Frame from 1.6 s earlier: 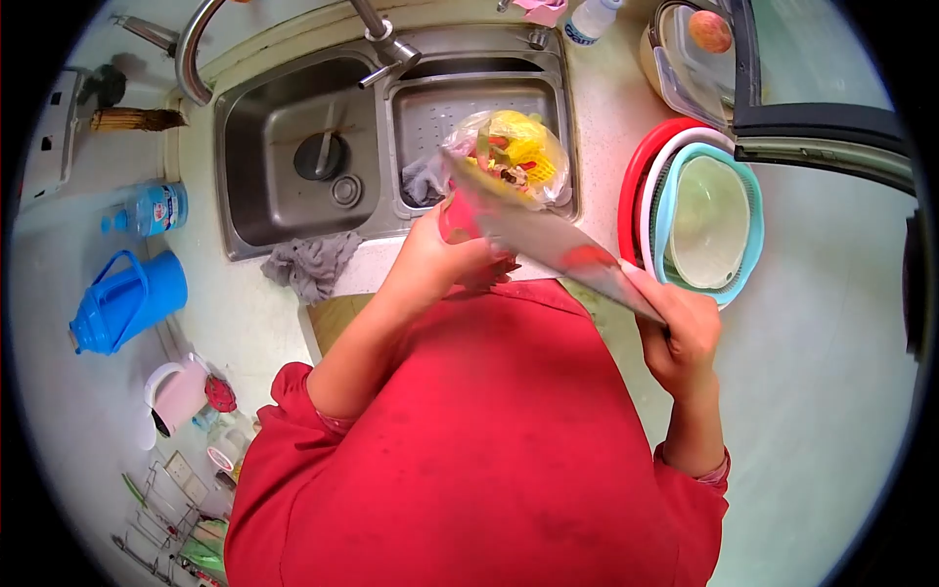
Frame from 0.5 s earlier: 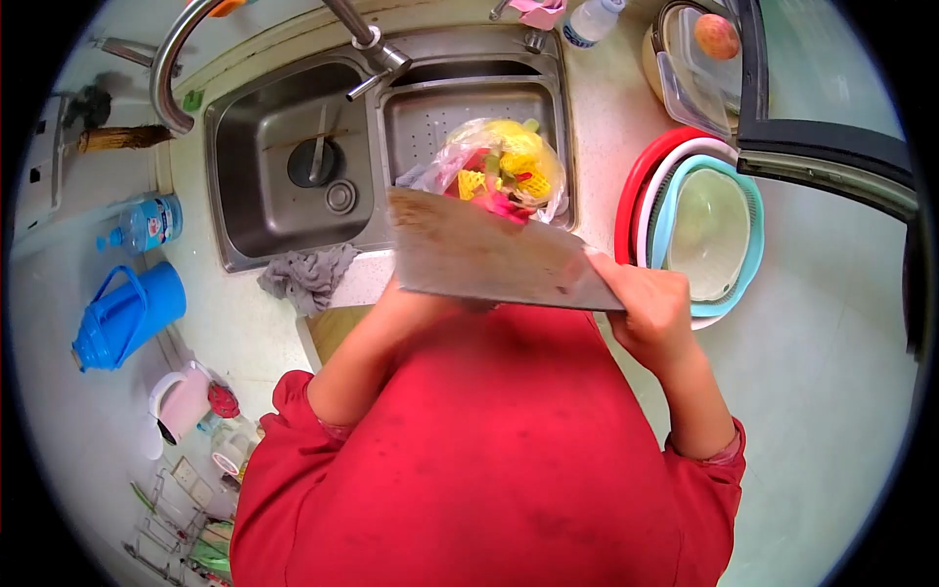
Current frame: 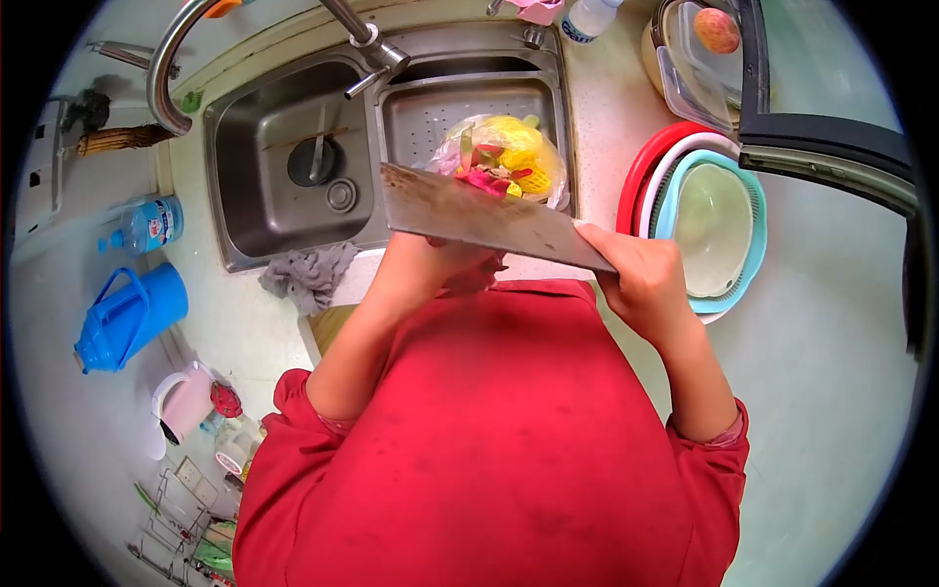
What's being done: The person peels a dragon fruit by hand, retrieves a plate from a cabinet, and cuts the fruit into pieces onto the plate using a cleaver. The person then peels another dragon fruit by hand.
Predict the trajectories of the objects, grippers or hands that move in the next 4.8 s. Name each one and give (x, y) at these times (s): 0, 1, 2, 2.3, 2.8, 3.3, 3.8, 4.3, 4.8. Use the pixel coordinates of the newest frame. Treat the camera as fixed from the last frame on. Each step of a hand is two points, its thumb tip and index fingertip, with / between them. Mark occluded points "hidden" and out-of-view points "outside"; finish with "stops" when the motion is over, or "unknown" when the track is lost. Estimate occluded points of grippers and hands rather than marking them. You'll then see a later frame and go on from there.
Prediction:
pink dragon fruit: (487, 215) (470, 232) (510, 239) (517, 247) (528, 248) (526, 243) (524, 243) (505, 249) (515, 272)
cleaver with wooden handle: (496, 223) (715, 189) (689, 250) stops
left hand: (496, 239)/(492, 215) (486, 279)/(471, 193) (536, 279)/(494, 179) (505, 255)/(471, 184) (499, 215)/(500, 200) (477, 200)/(493, 198) (463, 195)/(491, 201) (494, 260)/(459, 257) (489, 292)/(468, 286)
right hand: (602, 263)/(584, 225) (705, 256)/(696, 279) (590, 299)/(629, 215) (498, 291)/(526, 197) (507, 292)/(537, 201) (503, 297)/(536, 196) (503, 299)/(541, 197) (517, 288)/(518, 187) (527, 228)/(510, 218)

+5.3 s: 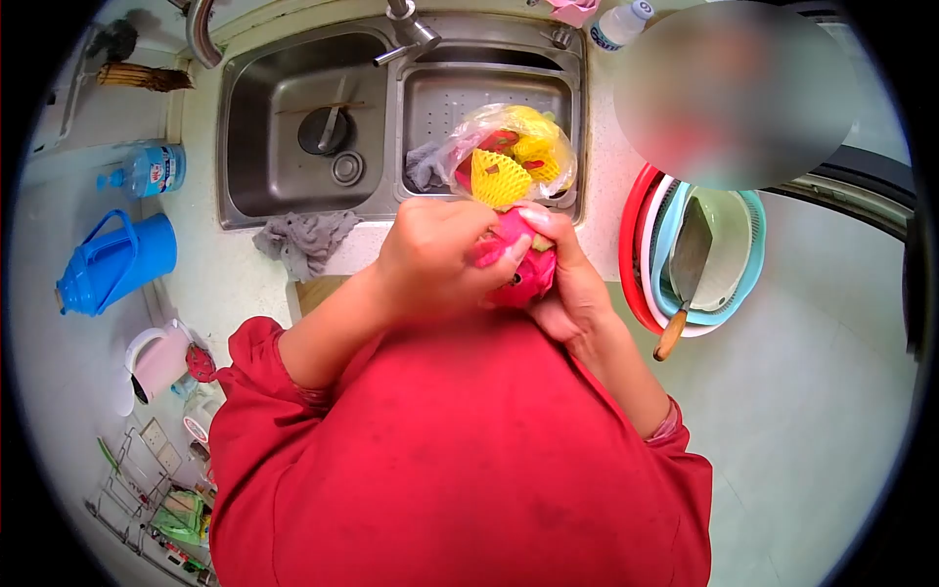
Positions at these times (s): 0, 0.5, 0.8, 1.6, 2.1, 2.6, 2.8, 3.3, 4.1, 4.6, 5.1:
pink dragon fruit: (521, 260) (535, 243) (540, 255) (602, 225) (574, 240) (564, 250) (568, 261) (573, 293) (599, 291) (570, 267) (581, 247)
large pink dragon fruit peel: hidden hidden hidden hidden hidden hidden (514, 228) (503, 207) (469, 197) (455, 164) hidden
left hand: (516, 243)/(484, 242) (502, 176)/(496, 222) (490, 157)/(482, 198) (554, 203)/(525, 170) (555, 242)/(524, 242) (528, 218)/(505, 239) (498, 172)/(498, 200) (473, 137)/(472, 169) (408, 153)/(414, 175) (390, 100)/(396, 143) (539, 218)/(535, 203)
right hand: (535, 210)/(511, 207) (561, 206)/(535, 197) (567, 222)/(542, 213) (652, 207)/(628, 177) (611, 208)/(584, 186) (608, 217)/(566, 190) (618, 225)/(552, 191) (638, 263)/(540, 213) (670, 320)/(598, 213) (648, 238)/(553, 186) (594, 266)/(606, 180)

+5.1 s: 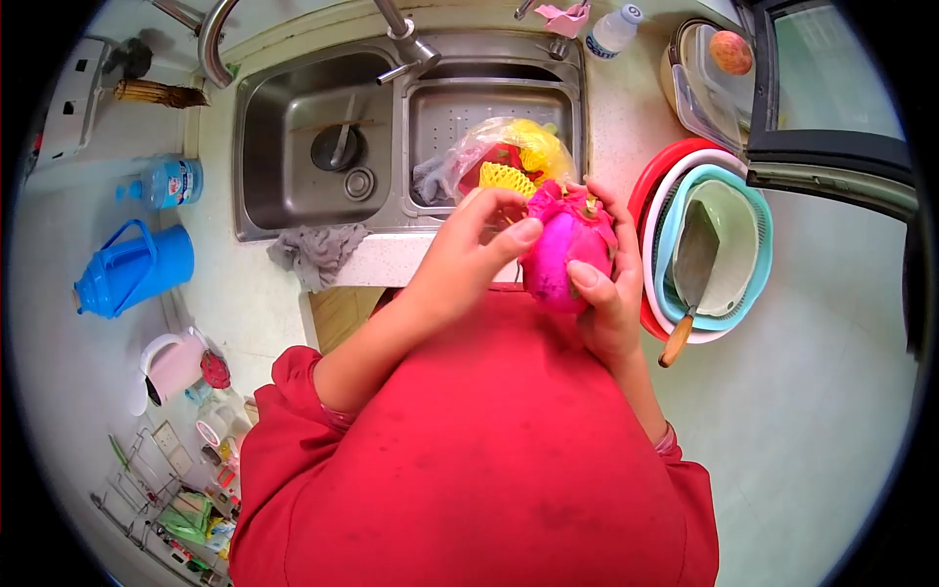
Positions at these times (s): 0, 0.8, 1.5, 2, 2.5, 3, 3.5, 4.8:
pink dragon fruit: (568, 248) (556, 285) (581, 302) (619, 283) (611, 263) (539, 236) (533, 268) (527, 272)
large pink dragon fruit peel: hidden hidden (525, 282) (524, 277) (520, 228) (446, 202) (472, 198) (450, 218)
left hand: (527, 221)/(526, 209) (520, 252)/(523, 239) (504, 233)/(526, 240) (477, 249)/(494, 246) (439, 212)/(477, 189) (489, 243)/(483, 248) (483, 243)/(485, 226) (431, 207)/(468, 198)
right hand: (578, 265)/(593, 182) (554, 300)/(573, 216) (648, 297)/(592, 215) (674, 281)/(628, 205) (668, 253)/(619, 205) (602, 230)/(575, 184) (576, 216)/(521, 208) (572, 200)/(510, 189)

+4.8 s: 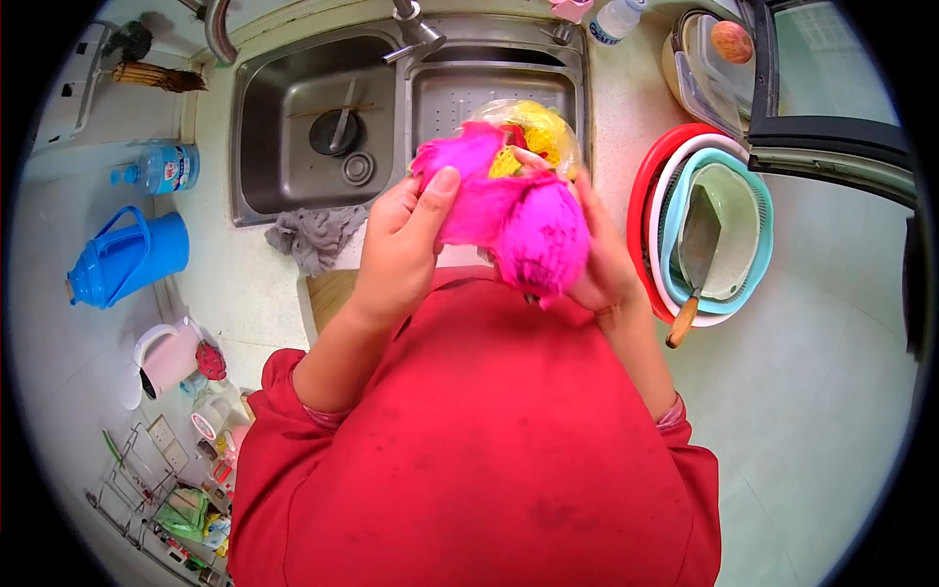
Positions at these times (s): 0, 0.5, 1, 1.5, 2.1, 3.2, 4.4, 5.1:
pink dragon fruit: (543, 241) (542, 240) (558, 255) (574, 270) (543, 236) (577, 255) (542, 259) (577, 260)
large pink dragon fruit peel: (465, 183) (484, 189) (475, 201) (465, 189) (452, 176) (496, 175) (459, 180) (420, 138)
left hand: (447, 171)/(483, 165) (462, 188)/(452, 216) (430, 162)/(472, 166) (380, 135)/(444, 132) (526, 209)/(517, 170) (442, 147)/(478, 135) (381, 126)/(433, 124) (368, 79)/(395, 78)
right hand: (586, 170)/(523, 160) (532, 240)/(511, 185) (564, 277)/(516, 190) (600, 316)/(546, 198) (605, 219)/(563, 176) (598, 293)/(585, 169) (527, 289)/(512, 206) (608, 276)/(546, 219)

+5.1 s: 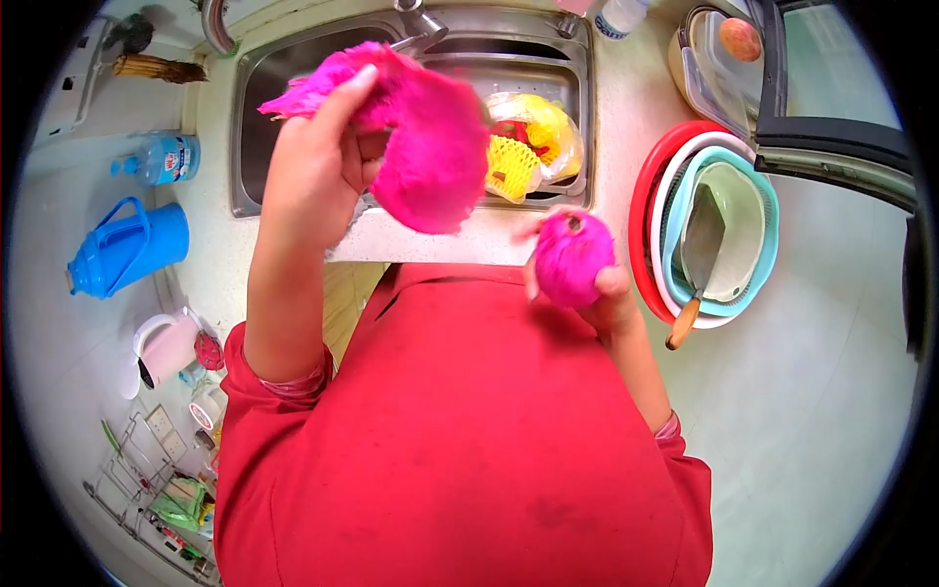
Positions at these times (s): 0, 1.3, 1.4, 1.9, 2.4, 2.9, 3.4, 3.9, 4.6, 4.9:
pink dragon fruit: (574, 258) (625, 226) (630, 228) (646, 233) (629, 264) (594, 240) (576, 233) (566, 230) (591, 235) (622, 236)
large pink dragon fruit peel: (411, 129) (504, 166) (536, 154) (539, 159) (546, 161) stops
clear plastic bag with yellow foam nets and scraps: (527, 144) (556, 137) (542, 140) (521, 142) stops
left hand: (358, 70)/(388, 68) (510, 124)/(544, 134) (525, 121)/(551, 117) (512, 177)/(543, 142) (568, 212)/(595, 175) (548, 216)/(575, 186) (526, 225)/(555, 185) (518, 189)/(539, 174) (523, 182)/(533, 170) (517, 176)/(525, 167)
right hand: (606, 276)/(543, 214) (671, 228)/(597, 189) (677, 230)/(604, 186) (689, 228)/(627, 188) (666, 289)/(593, 203) (596, 265)/(574, 196) (561, 263)/(557, 195) (572, 250)/(547, 187) (654, 239)/(565, 195) (699, 209)/(599, 188)

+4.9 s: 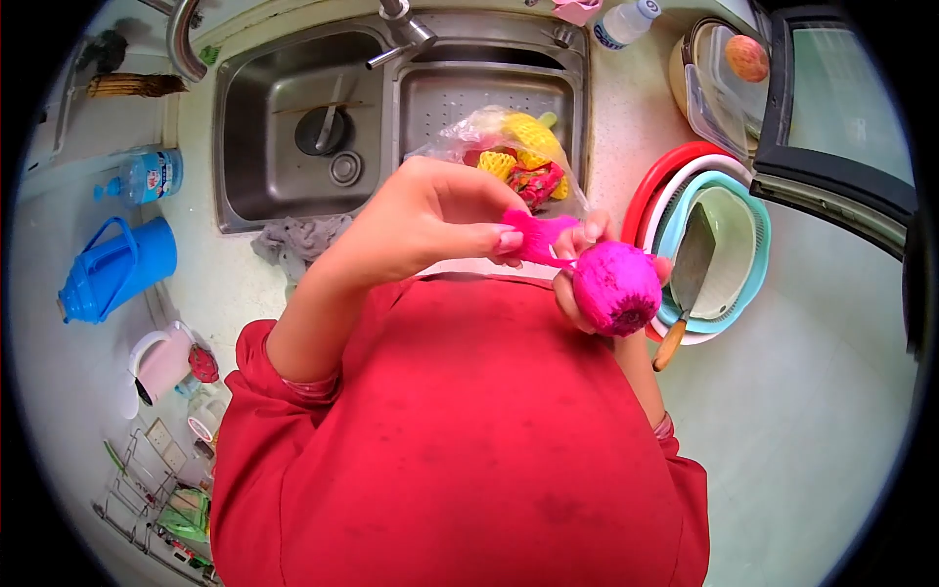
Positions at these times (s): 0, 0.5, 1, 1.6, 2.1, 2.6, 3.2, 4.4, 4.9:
pink dragon fruit: (615, 288) (633, 275) (601, 270) (471, 307) (457, 401) (412, 440) (388, 456) (417, 444) (406, 444)
small magenta peel strip: (537, 239) (506, 173) (496, 196) hidden hidden hidden hidden hidden hidden
wooden dish drawer with wire rack: hidden hidden hidden (327, 350) (336, 352) (383, 392) (461, 356) stops
white plate: hidden hidden hidden hidden hidden hidden (352, 437) (359, 410) (367, 433)
left hand: (515, 240)/(522, 224) (510, 222)/(522, 187) (534, 282)/(547, 254) (356, 350)/(344, 358) (355, 367)/(348, 371) (374, 445)/(374, 446) (413, 451)/(411, 457) (362, 420)/(352, 419) (371, 442)/(355, 440)
right hand: (694, 260)/(596, 240) (693, 251)/(607, 234) (639, 232)/(570, 237) (471, 293)/(431, 288) (458, 387)/(424, 389) (404, 430)/(387, 433) (369, 448)/(375, 452) (402, 436)/(405, 438) (389, 428)/(393, 441)

